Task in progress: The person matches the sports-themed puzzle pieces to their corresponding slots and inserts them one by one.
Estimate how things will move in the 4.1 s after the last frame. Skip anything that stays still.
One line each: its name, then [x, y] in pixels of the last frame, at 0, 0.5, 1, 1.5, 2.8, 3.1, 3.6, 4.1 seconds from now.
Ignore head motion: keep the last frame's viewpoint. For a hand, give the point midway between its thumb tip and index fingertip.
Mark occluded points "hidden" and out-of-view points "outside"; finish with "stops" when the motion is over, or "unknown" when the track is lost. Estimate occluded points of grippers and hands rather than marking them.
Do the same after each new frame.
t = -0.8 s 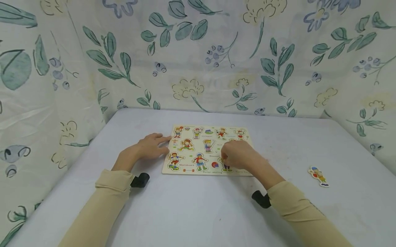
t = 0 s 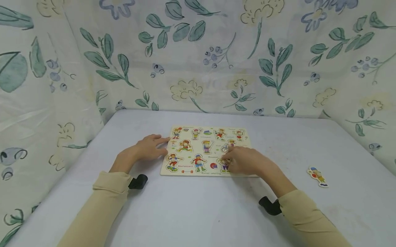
right hand: [215, 164] [217, 164] [222, 160] [244, 156] [299, 170] stops

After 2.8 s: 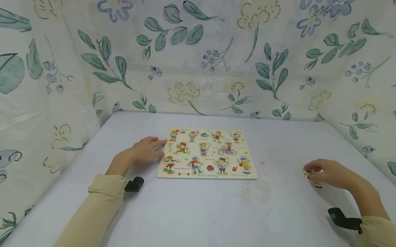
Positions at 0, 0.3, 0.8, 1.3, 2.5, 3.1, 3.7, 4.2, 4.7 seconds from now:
puzzle piece of a basketball player in yellow: [313, 178] [312, 178] [310, 177] [309, 176] [302, 171] [290, 166] [268, 160] [250, 161] [245, 165]
right hand: [295, 172] [296, 172] [296, 173] [296, 173] [287, 168] [275, 165] [253, 158] [238, 159] [232, 163]

